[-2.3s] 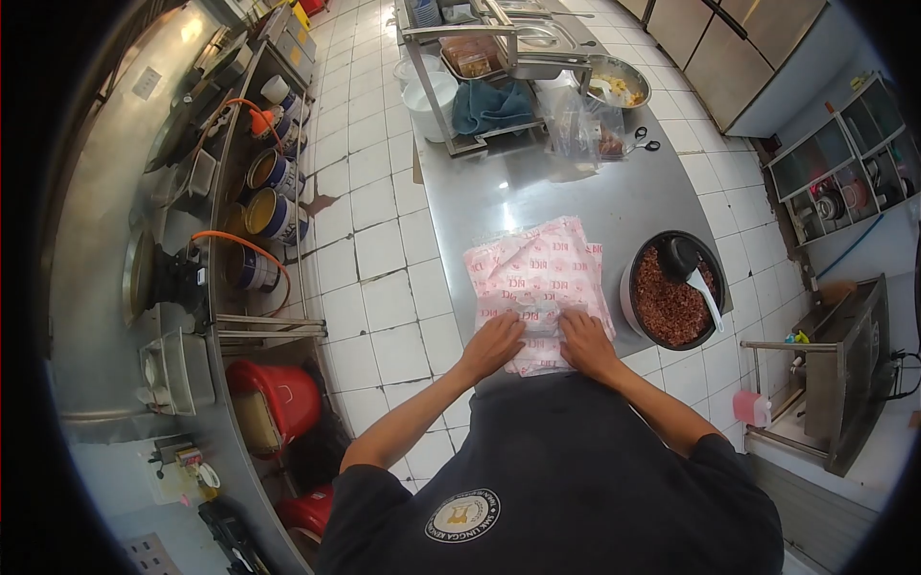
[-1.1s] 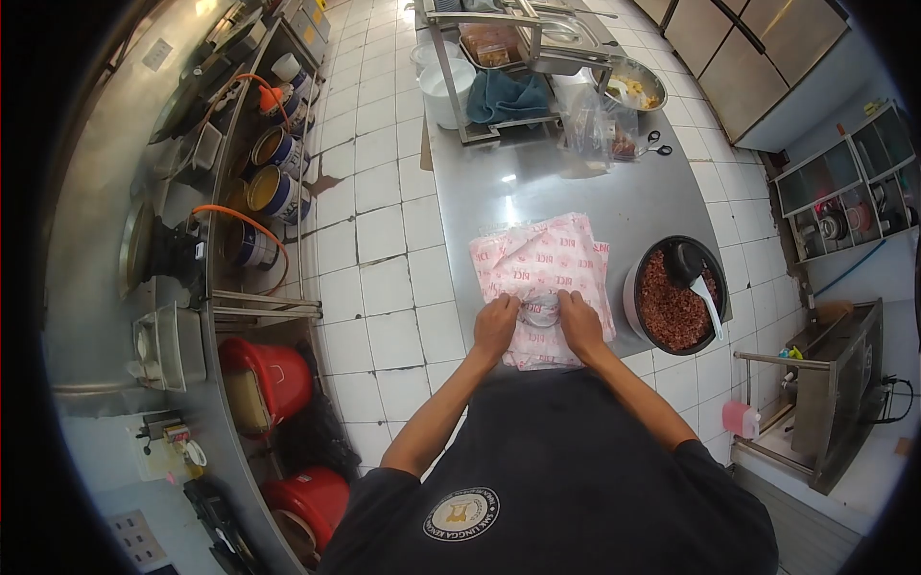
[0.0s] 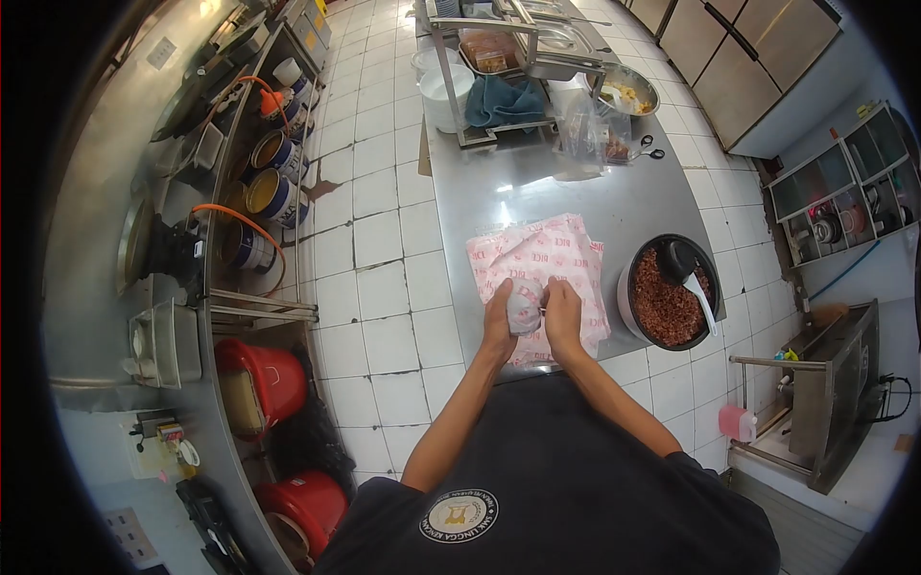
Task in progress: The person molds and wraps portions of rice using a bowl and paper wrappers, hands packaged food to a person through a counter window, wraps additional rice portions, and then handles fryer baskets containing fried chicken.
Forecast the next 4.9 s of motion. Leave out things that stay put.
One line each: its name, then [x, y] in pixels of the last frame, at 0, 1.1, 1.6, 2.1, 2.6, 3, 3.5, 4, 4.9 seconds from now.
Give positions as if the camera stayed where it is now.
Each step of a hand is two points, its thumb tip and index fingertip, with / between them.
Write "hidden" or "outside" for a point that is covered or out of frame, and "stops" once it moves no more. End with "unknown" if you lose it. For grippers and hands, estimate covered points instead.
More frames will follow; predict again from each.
paper-wrapped rice portion: [524, 308] [487, 177] [482, 166] stops
white rice paddle: [698, 293] [696, 284] [696, 287] [706, 291] [723, 297] [702, 295] [687, 288] [688, 285] [687, 273]
small black bowl: [678, 259] [678, 259] [678, 259] [680, 261] [676, 267] [670, 308] [667, 305] stops
left hand: [509, 284]/[524, 282] [502, 176]/[495, 160] [494, 171]/[470, 144] [677, 274]/[684, 234] [683, 286]/[686, 248] [674, 325]/[685, 280] [674, 322]/[678, 280] [676, 319]/[674, 282] [679, 318]/[665, 274]
right hand: [547, 282]/[541, 288] [703, 296]/[711, 289] [701, 302]/[708, 287] [725, 304]/[726, 295] [733, 307]/[741, 304] [714, 310]/[714, 297] [702, 311]/[692, 285] [704, 314]/[702, 295] [703, 290]/[696, 281]

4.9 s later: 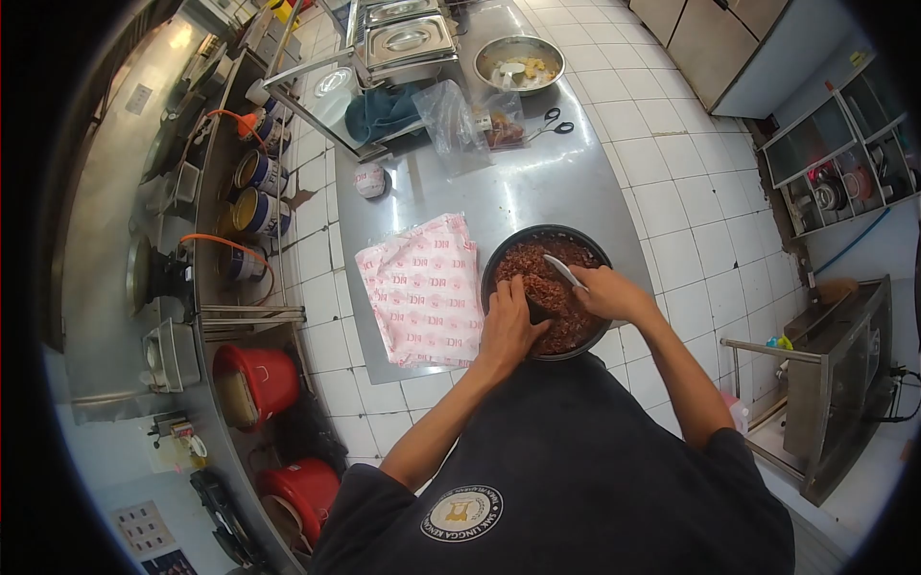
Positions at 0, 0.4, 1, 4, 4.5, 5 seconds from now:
white rice paddle: [564, 270] [543, 288] [609, 287] hidden hidden hidden
small black bowl: [535, 306] [538, 298] [538, 285] hidden hidden hidden
left hand: [545, 325]/[519, 276] [553, 315]/[519, 266] [560, 286]/[525, 256] unknown
right hand: [579, 291]/[575, 280] [560, 318]/[558, 293] [648, 282]/[639, 255] unknown

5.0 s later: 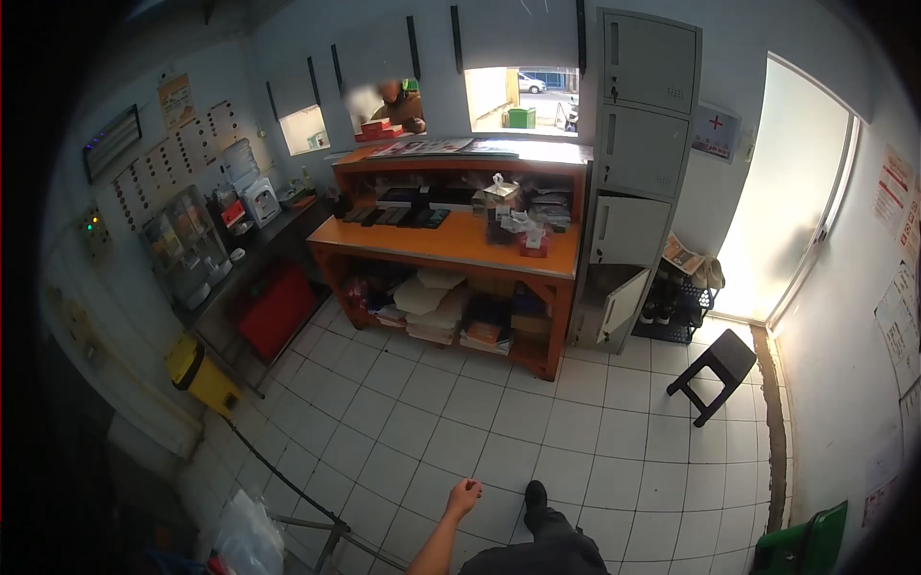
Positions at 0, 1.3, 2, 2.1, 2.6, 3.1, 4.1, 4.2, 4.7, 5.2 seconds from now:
red food box in clear plastic bag: [531, 237] [532, 226] [539, 217] [539, 219] [539, 214] [541, 178] [444, 124] [444, 124] [435, 122] [413, 132]
left hand: [483, 483]/[482, 486] [515, 227]/[534, 246] [524, 217]/[539, 236] [524, 219]/[538, 238] [528, 221]/[539, 237] [529, 206]/[533, 218] [449, 142]/[445, 128] [447, 142]/[444, 127] [440, 140]/[436, 127] [419, 149]/[409, 144]
right hand: outside [535, 241]/[537, 236] [537, 232]/[538, 231] [537, 235]/[538, 235] [536, 230]/[538, 227] [553, 185]/[556, 186] [471, 105]/[470, 116] [470, 106]/[469, 117] [451, 108]/[455, 114] [420, 121]/[418, 121]

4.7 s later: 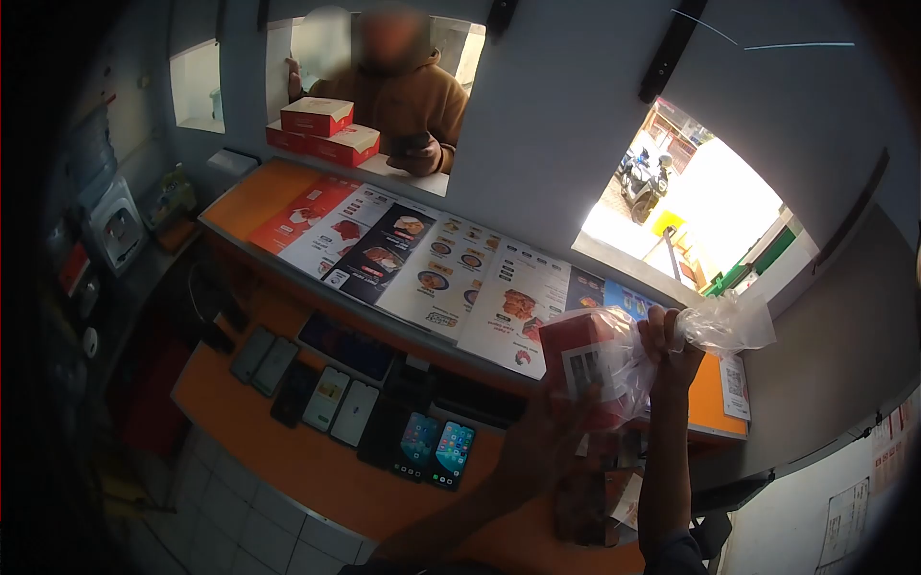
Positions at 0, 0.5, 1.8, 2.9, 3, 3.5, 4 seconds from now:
red food box in clear plastic bag: [596, 365] [438, 259] [593, 296] [593, 296] [593, 296] [593, 296] hidden
bagged stack of white and orange food boxes: [612, 503] [612, 503] [637, 501] [589, 491] stops
left hand: [583, 431]/[591, 384] [454, 345]/[417, 311] [650, 531]/[643, 488] [564, 528]/[560, 514] [574, 530]/[575, 515] outside outside
right hand: [682, 326]/[671, 348] [467, 210]/[457, 201] outside [641, 524]/[611, 525] [635, 525]/[609, 524] outside unknown

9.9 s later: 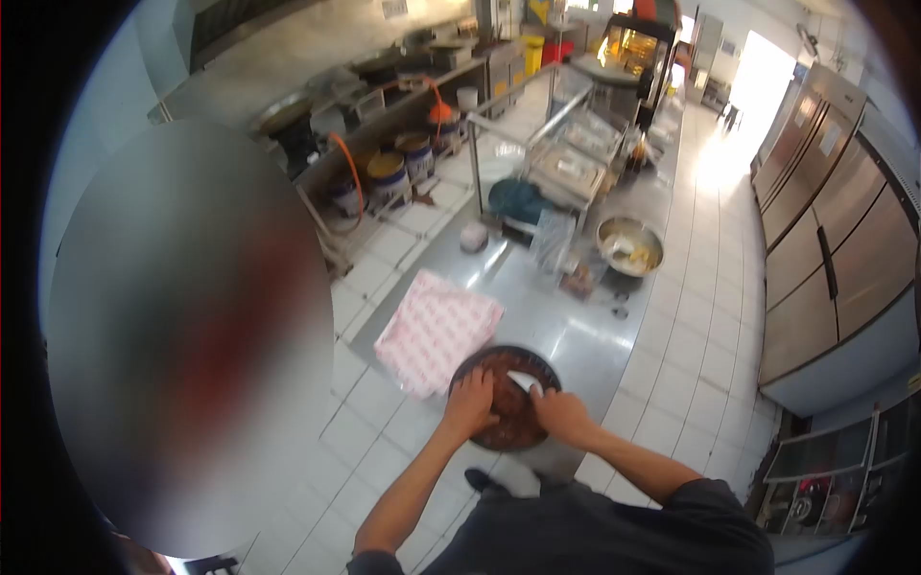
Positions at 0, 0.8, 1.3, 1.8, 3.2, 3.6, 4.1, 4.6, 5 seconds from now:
white rice paddle: [527, 384] [507, 392] [527, 397] [523, 393] [519, 392] [489, 383] [492, 383] [501, 380] [505, 372]
left hand: [495, 418]/[487, 371] [503, 411]/[492, 372] [487, 407]/[485, 360] [481, 415]/[489, 366] [478, 409]/[497, 365] [484, 408]/[494, 364] [491, 394]/[491, 348] stops
right hand: [542, 408]/[536, 387] [512, 424]/[517, 416] [540, 426]/[546, 416] [522, 420]/[544, 401] [524, 409]/[521, 417] [497, 402]/[499, 402] [497, 401]/[498, 404] [509, 393]/[506, 401] [504, 392]/[508, 395]

